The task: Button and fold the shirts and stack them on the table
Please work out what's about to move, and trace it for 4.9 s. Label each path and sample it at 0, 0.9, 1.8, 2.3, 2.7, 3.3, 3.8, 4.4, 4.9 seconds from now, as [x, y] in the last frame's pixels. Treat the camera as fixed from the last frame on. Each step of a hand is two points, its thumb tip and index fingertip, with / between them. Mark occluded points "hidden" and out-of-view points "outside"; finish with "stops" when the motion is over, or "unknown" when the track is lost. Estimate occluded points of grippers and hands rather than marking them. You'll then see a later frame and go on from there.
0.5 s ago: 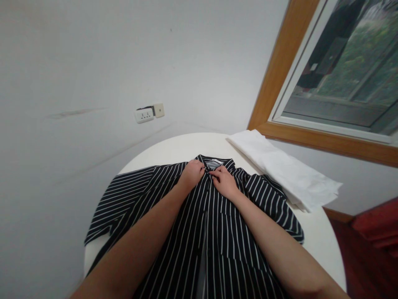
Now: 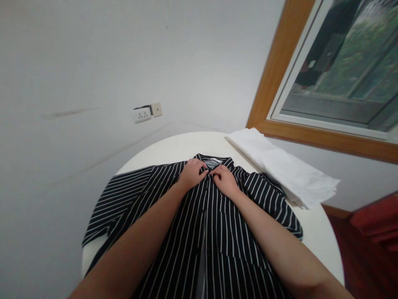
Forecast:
black and white striped shirt: [198, 237] [197, 241] [202, 219] [201, 223] stops
left hand: [207, 170]/[206, 169] [207, 170]/[206, 164] [203, 156]/[201, 153] [202, 160]/[202, 163] [204, 169]/[205, 169] [204, 170]/[204, 170] [202, 166]/[202, 170] stops
right hand: [217, 176]/[209, 174] [220, 182]/[227, 171] [218, 165]/[221, 157] [210, 164]/[211, 165] [208, 172]/[210, 171] [214, 167]/[212, 169] [207, 167]/[208, 168] [206, 166]/[206, 166] [205, 168]/[204, 169]

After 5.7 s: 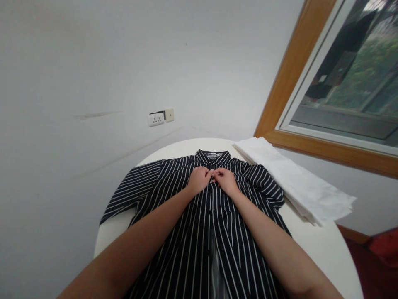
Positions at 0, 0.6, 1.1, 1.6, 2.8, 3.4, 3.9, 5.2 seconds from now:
black and white striped shirt: [204, 229] [204, 230] [204, 230] [203, 230] [206, 227] [204, 220] stops
left hand: [211, 170]/[209, 177] [208, 171]/[209, 175] [208, 173]/[208, 178] [208, 175]/[209, 176] [210, 173]/[212, 168] [207, 166]/[210, 161] [209, 166]/[210, 167] [210, 177]/[209, 178]
right hand: [215, 175]/[212, 176] [214, 175]/[212, 175] [215, 173]/[212, 175] [214, 174]/[211, 176] [218, 183]/[221, 173] [215, 174]/[218, 166] [218, 168]/[216, 162] [219, 175]/[216, 175]

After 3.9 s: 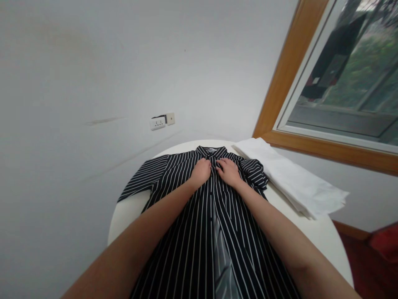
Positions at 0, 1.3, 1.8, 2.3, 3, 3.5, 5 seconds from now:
left hand: [210, 166]/[210, 167] [211, 177]/[210, 177] [210, 176]/[209, 178] [209, 172]/[208, 177] [208, 173]/[209, 177] [210, 172]/[209, 178] [207, 173]/[208, 177]
right hand: [218, 168]/[216, 162] [219, 174]/[216, 175] [214, 177]/[212, 176] [216, 178]/[212, 175] [212, 176]/[211, 175] [215, 176]/[212, 176] [215, 176]/[211, 177]

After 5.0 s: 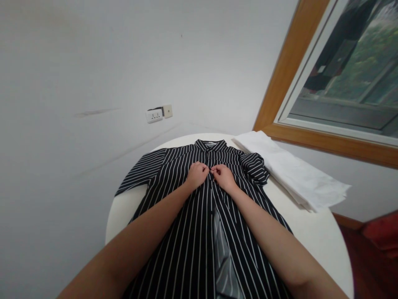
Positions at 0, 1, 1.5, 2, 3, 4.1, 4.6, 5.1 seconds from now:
black and white striped shirt: [205, 213] [205, 213] [205, 213] [204, 212] [205, 200] stops
left hand: [206, 168]/[207, 171] [207, 169]/[207, 171] [206, 170]/[208, 171] [204, 168]/[207, 166] [204, 162]/[206, 157] [207, 171]/[210, 171] stops
right hand: [215, 171]/[211, 172] [213, 169]/[211, 173] [213, 169]/[211, 173] [214, 169]/[210, 171] [214, 165]/[212, 160] [218, 172]/[216, 172] stops

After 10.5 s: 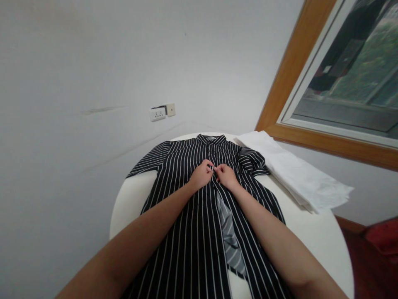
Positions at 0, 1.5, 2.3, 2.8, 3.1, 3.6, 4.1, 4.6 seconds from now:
black and white striped shirt: [210, 200] [207, 190] [207, 190] [207, 195] stops
left hand: [210, 172]/[213, 167] [212, 169]/[210, 162] [206, 166]/[211, 163] [203, 174]/[209, 171] [204, 176]/[210, 175] [209, 177]/[208, 176] stops
right hand: [215, 168]/[216, 172] [220, 164]/[218, 163] [219, 175]/[219, 168] [224, 178]/[222, 181] [217, 173]/[215, 174] [216, 178]/[213, 176] [215, 177]/[213, 176] [215, 175]/[213, 174]

